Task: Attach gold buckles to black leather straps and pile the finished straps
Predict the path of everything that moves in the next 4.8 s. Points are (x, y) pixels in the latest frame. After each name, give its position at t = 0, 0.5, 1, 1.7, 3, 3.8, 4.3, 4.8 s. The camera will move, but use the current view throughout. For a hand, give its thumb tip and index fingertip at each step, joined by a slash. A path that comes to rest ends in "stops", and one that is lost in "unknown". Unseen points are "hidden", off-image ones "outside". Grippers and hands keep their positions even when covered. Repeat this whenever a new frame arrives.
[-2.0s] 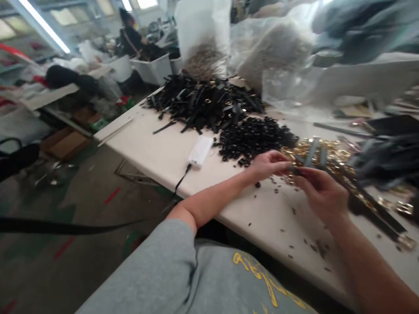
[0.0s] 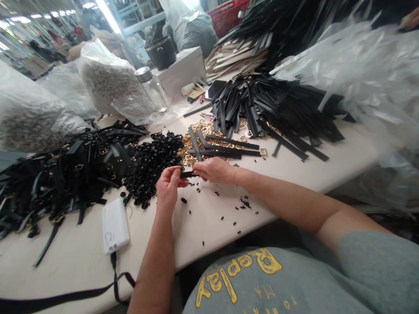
small black keeper loop: hidden hidden hidden hidden (164, 187) (176, 176) (187, 170) (189, 171)
left hand: (181, 170)/(180, 169) (181, 171)/(182, 168) (184, 170)/(183, 172) (185, 175)/(181, 167) (162, 187)/(158, 187) (176, 174)/(173, 176) (186, 167)/(182, 168) (196, 173)/(189, 172)
right hand: (195, 173)/(200, 176) (194, 172)/(201, 179) (195, 167)/(197, 169) (188, 179)/(190, 175) (190, 174)/(195, 174) (190, 172)/(195, 171) (191, 170)/(195, 169) (188, 171)/(184, 162)

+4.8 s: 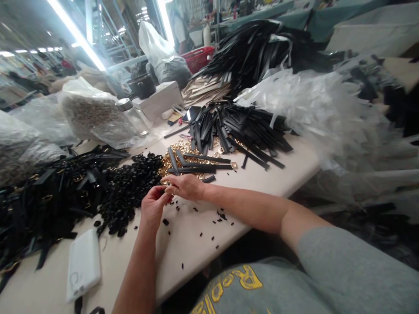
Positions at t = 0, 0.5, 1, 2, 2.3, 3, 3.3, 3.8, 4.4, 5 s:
black leather strap: (170, 187) (171, 185) (192, 168) (171, 180) (168, 179) (169, 181) (169, 181) (166, 186) stops
gold buckle: hidden hidden hidden (165, 198) (154, 188) (162, 189) (161, 188) (155, 187) (159, 186) (161, 188)
left hand: (173, 190)/(168, 189) (161, 190)/(159, 190) (145, 191)/(144, 192) (166, 197)/(167, 198) (155, 190)/(153, 187) (169, 193)/(160, 184) (165, 189)/(159, 186) (154, 187)/(151, 185) (156, 188)/(155, 188) (159, 189)/(158, 189)
right hand: (166, 189)/(162, 181) (171, 186)/(175, 186) (185, 164)/(188, 165) (171, 181)/(175, 183) (171, 180)/(175, 184) (166, 186)/(168, 189) (165, 187)/(166, 190) (166, 191)/(173, 194) stops

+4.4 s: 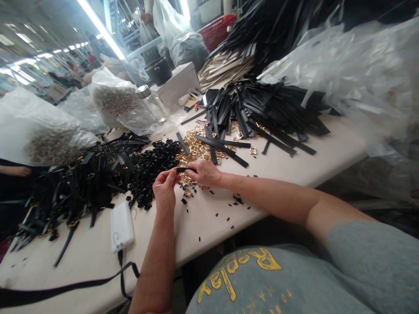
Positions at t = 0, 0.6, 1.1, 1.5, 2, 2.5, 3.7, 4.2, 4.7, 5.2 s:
gold buckle: (177, 170) (179, 171) (183, 172) (176, 173) (182, 173) (181, 171) (184, 174) (184, 169) (185, 167) (186, 172)
left hand: (175, 171)/(174, 172) (178, 173)/(176, 172) (183, 174)/(180, 172) (169, 171)/(168, 172) (180, 172)/(179, 173) (180, 172)/(165, 162) (181, 169)/(181, 174) (181, 169)/(181, 170) (177, 169)/(184, 172) (186, 179)/(186, 175)
right hand: (186, 172)/(190, 176) (186, 173)/(191, 177) (185, 174)/(189, 178) (186, 177)/(189, 180) (185, 174)/(188, 179) (183, 175)/(185, 179) (182, 173)/(192, 179) (185, 171)/(195, 177) (186, 167)/(197, 172) (188, 177)/(196, 182)

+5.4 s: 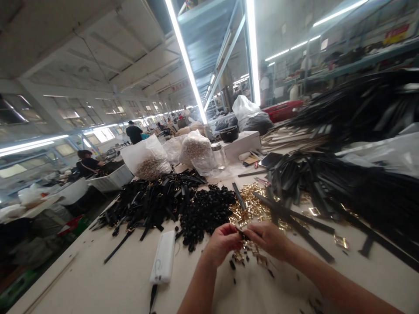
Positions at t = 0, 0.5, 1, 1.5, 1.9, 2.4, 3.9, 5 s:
black leather strap: (241, 234) (240, 225) (243, 207) (238, 194) (229, 202) (232, 206) (229, 208) (226, 220)
gold buckle: (240, 231) (246, 219) (243, 228) (248, 218) (243, 223) (243, 225) (242, 226) hidden
small black keeper loop: (232, 265) (232, 265) (232, 265) (232, 265) (232, 265) (232, 265) (231, 228) (239, 235)
left hand: (242, 233)/(239, 233) (239, 230)/(235, 230) (245, 229)/(243, 228) (228, 223)/(226, 223) (215, 239)/(214, 240) (222, 233)/(218, 235) (231, 224)/(227, 226) (245, 242)/(240, 237)
right hand: (244, 229)/(253, 240) (248, 219)/(252, 223) (243, 224)/(237, 227) (246, 216)/(244, 224) (239, 221)/(241, 227) (238, 223)/(242, 231) (238, 226)/(241, 233) (244, 241)/(250, 247)

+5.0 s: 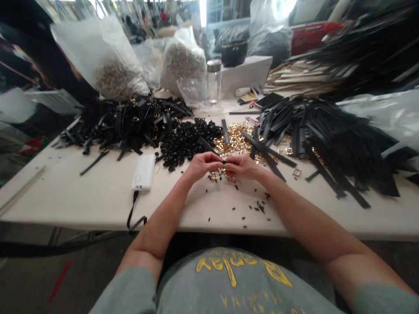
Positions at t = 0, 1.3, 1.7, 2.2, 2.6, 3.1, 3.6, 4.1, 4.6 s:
left hand: (226, 168)/(221, 165) (221, 160)/(219, 162) (221, 159)/(216, 159) (221, 159)/(217, 157) (220, 160)/(217, 158) (222, 162)/(218, 159) (220, 160)/(218, 157) (223, 163)/(218, 159) (225, 164)/(221, 161)
right hand: (224, 168)/(227, 173) (221, 167)/(225, 172) (223, 165)/(228, 171) (222, 161)/(225, 168) (221, 163)/(223, 169) (222, 164)/(224, 168) (220, 162)/(221, 168) (223, 165)/(221, 167) (223, 168)/(217, 167)

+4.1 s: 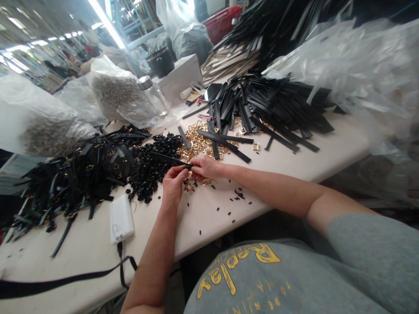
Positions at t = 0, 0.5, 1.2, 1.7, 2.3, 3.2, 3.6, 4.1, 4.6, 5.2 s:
black leather strap: (174, 160) (174, 158) (168, 166) (167, 166) (169, 168) (168, 169) (167, 176) (169, 173) (167, 171) (116, 177)
gold buckle: hidden hidden (188, 166) (187, 166) (188, 168) (189, 171) (188, 174) (190, 170) (162, 170) (128, 169)
small black keeper loop: (187, 167) (186, 167) (177, 166) (181, 166) (182, 167) (183, 171) (182, 175) (185, 171) (184, 170) hidden
left hand: (188, 170)/(184, 167) (191, 170)/(188, 168) (168, 162)/(169, 164) (180, 166)/(178, 165) (183, 166)/(184, 161) (182, 169)/(185, 168) (182, 169)/(184, 171) (186, 168)/(185, 169) (186, 169)/(187, 169) (113, 177)/(120, 180)
right hand: (192, 170)/(191, 174) (193, 173)/(187, 175) (188, 169)/(192, 173) (187, 168)/(188, 172) (186, 169)/(178, 167) (188, 174)/(193, 178) (185, 175)/(193, 177) (192, 171)/(193, 175) (187, 173)/(190, 177) (195, 153)/(197, 154)

